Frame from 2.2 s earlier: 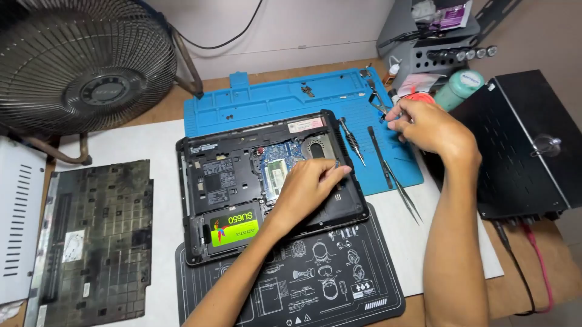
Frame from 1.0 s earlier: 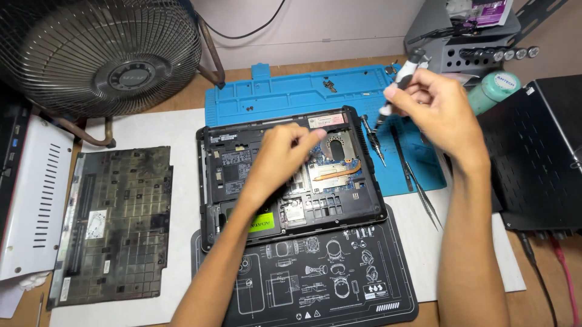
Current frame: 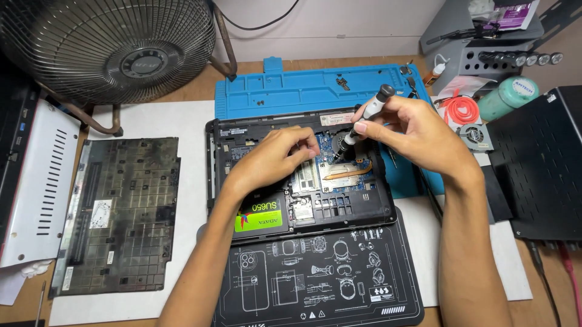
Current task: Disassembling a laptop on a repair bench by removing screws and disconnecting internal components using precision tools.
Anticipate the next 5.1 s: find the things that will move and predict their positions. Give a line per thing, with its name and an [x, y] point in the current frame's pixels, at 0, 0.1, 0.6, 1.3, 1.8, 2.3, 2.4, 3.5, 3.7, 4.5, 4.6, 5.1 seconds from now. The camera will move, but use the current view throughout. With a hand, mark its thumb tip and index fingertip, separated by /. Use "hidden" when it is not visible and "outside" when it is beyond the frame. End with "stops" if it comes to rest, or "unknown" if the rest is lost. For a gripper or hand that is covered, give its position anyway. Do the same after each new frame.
white and black screwdriver: [356, 130] [374, 122] [414, 120] [415, 128] stops
small metal precision screwdriver: [391, 154] [391, 154] [391, 154] [385, 140] stops
dark metal tweezers: [434, 200] [434, 200] [434, 200] [434, 200] [434, 200] [434, 200] [434, 200] [437, 192] [443, 191] [368, 178] [368, 186] [343, 190]
left hand: [315, 153]/[316, 155] [315, 153]/[316, 157] [313, 154]/[314, 154] [307, 152]/[309, 151] [305, 151]/[306, 150] [352, 159]/[349, 168] [360, 170]/[359, 169] [407, 203]/[419, 199] [405, 205]/[426, 197] [294, 203]/[301, 193] [291, 209]/[298, 197] [291, 214]/[295, 199]
right hand: [357, 127]/[352, 118] [373, 115]/[367, 112] [405, 121]/[417, 111] [383, 135]/[391, 132] [382, 134]/[393, 132] [433, 127]/[432, 131] [441, 130]/[439, 128] [428, 209]/[432, 192] [435, 207]/[434, 194] [361, 193]/[354, 185] [357, 204]/[355, 191] [351, 205]/[355, 188]

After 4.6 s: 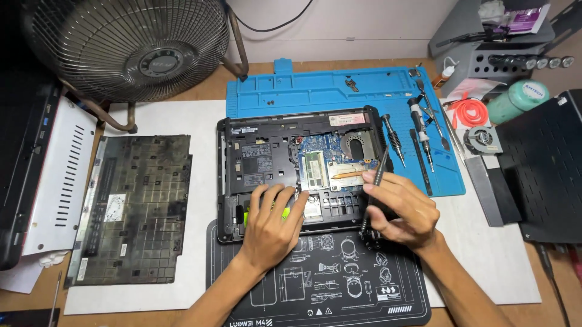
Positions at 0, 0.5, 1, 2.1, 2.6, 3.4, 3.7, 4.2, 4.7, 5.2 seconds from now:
dark metal tweezers: [376, 184] [350, 188] [344, 194] [329, 201] [329, 201] [346, 197] stops
left hand: [299, 207]/[306, 196] [298, 212]/[303, 198] [295, 211]/[302, 198] [306, 212]/[303, 206] [305, 212]/[303, 205] [307, 220]/[310, 206] stops
right hand: [364, 203]/[362, 190] [357, 204]/[362, 188] [359, 202]/[335, 192] [347, 204]/[331, 196] [346, 204]/[331, 196] [357, 200]/[337, 192] [359, 200]/[336, 193] [355, 202]/[336, 194] stops

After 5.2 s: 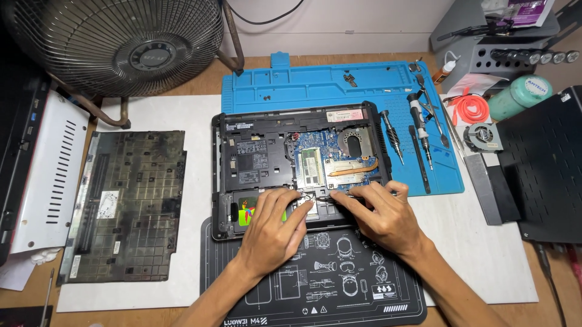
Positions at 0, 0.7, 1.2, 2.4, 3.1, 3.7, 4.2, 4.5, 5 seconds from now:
small metal precision screwdriver: [393, 137] [393, 137] [393, 137] [393, 137] [393, 137] [398, 130] [401, 126] [433, 134] [431, 143]
dark metal tweezers: [344, 197] [343, 197] [339, 199] [358, 164] [388, 143] [404, 99] [408, 107] [460, 108] [458, 117]
left hand: [304, 215]/[308, 202] [304, 216]/[307, 203] [301, 214]/[307, 202] [242, 178]/[242, 162] [218, 146]/[225, 150] [233, 153]/[225, 153] [237, 154]/[229, 156] stops
right hand: [352, 198]/[335, 191] [353, 197]/[333, 192] [348, 199]/[332, 191] [370, 171]/[369, 164] [393, 151]/[388, 165] [390, 126]/[405, 124] [397, 135]/[406, 129] [427, 136]/[449, 129] [428, 147]/[447, 142]

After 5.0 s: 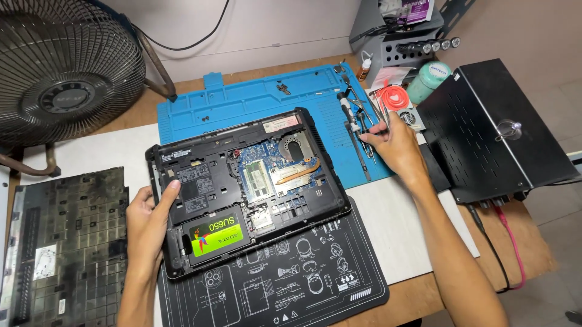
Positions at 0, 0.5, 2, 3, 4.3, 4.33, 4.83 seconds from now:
open black laptop: [246, 191] [248, 189] [287, 179] stops
dark metal tweezers: [384, 109] [333, 147] [373, 185] [358, 191] [264, 180] stops
left hand: [180, 181]/[174, 185] [177, 178]/[174, 183] [250, 111]/[231, 121] [246, 108]/[234, 112] [231, 195]/[234, 193] [231, 195]/[233, 192] [238, 205]/[239, 199]
right hand: [364, 140]/[379, 132] [320, 162]/[335, 166] [345, 205]/[367, 206] [340, 205]/[361, 213] [267, 184]/[264, 176] stops

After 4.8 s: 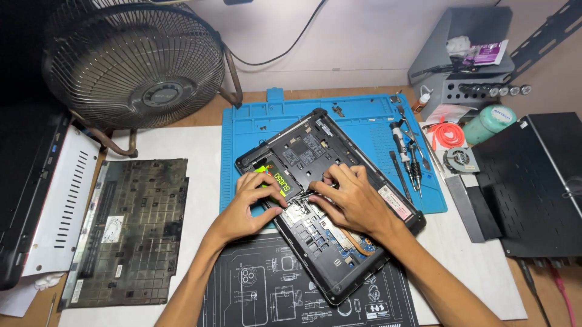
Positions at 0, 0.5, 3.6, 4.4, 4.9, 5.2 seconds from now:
dark metal tweezers: [307, 193] [300, 193] [274, 183] [287, 180] [312, 168] [315, 168]
left hand: [282, 212]/[283, 206] [293, 214]/[291, 195] [282, 189]/[281, 185] [280, 191]/[283, 184] [281, 204]/[280, 202] [284, 205]/[283, 205]

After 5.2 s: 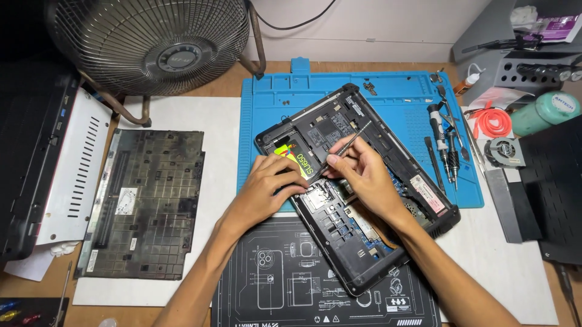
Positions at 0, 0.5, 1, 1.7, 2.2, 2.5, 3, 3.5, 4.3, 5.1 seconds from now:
right hand: [330, 159]/[330, 149] [332, 156]/[331, 147] [334, 155]/[332, 147] [332, 156]/[332, 147] [333, 156]/[332, 148] [336, 154]/[334, 146] [326, 162]/[328, 151] [322, 168]/[324, 157] [324, 166]/[326, 159] [327, 160]/[332, 154]

